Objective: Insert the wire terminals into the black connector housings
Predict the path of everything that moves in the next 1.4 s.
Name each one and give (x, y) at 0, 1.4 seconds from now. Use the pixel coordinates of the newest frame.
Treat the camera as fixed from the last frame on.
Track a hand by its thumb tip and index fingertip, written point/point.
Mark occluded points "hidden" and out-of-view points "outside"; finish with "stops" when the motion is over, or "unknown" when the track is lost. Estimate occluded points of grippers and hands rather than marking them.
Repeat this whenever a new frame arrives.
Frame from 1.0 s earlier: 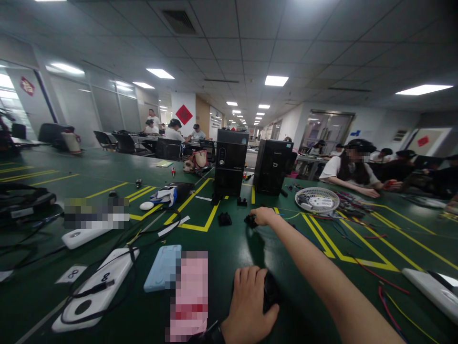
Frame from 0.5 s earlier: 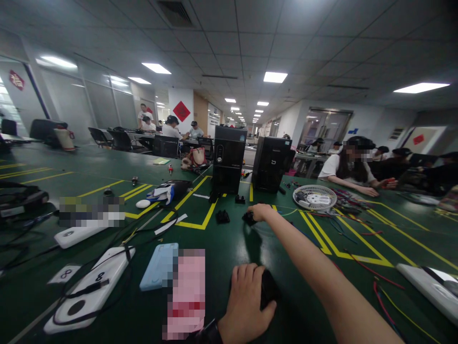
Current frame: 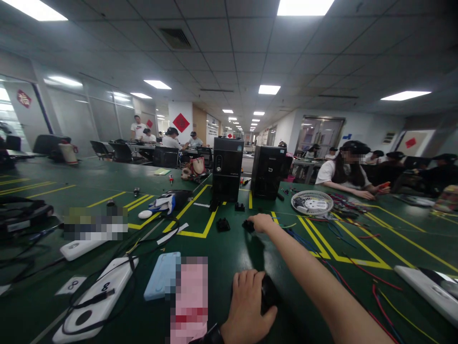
black connector housing: (268, 292) (241, 245)
left hand: (275, 308)/(267, 275) (263, 300)/(251, 260)

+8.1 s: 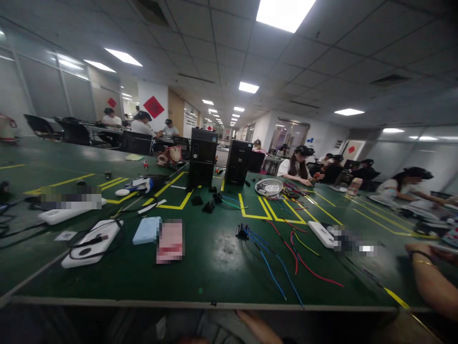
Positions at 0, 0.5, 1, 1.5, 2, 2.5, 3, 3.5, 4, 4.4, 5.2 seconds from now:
black connector with blue wires: (243, 231) (243, 231) (243, 231) (243, 231) (243, 231) (243, 231) (241, 230) (235, 232) (230, 238) (233, 241) (232, 243)
right hand: (239, 312)/(236, 310) (241, 325)/(240, 341) outside outside (263, 244)/(262, 244) (254, 237)/(255, 235) (248, 229)/(249, 230) (240, 239)/(239, 239) (243, 243)/(240, 244) (240, 234)/(242, 242) (238, 249)/(243, 252)

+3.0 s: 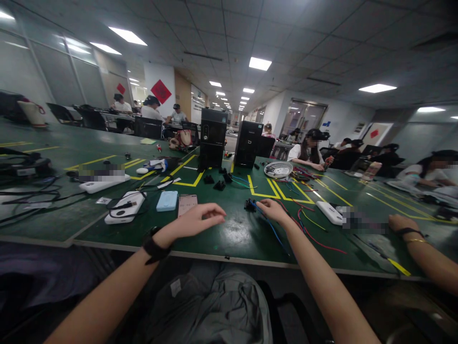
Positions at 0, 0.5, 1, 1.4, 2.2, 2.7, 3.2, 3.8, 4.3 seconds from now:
black connector with blue wires: (250, 205) (244, 206) (240, 212) (243, 214) stops
left hand: (223, 220)/(226, 220) (244, 212)/(243, 204) (243, 217)/(240, 207) (244, 220)/(243, 207) (240, 218)/(243, 208) stops
right hand: (257, 204)/(258, 205) (249, 211)/(249, 212) (252, 214)/(250, 216) (250, 207)/(251, 215) (248, 219)/(252, 222) (247, 213)/(251, 222) (250, 215)/(254, 226) (250, 216)/(255, 224) (251, 219)/(255, 225)

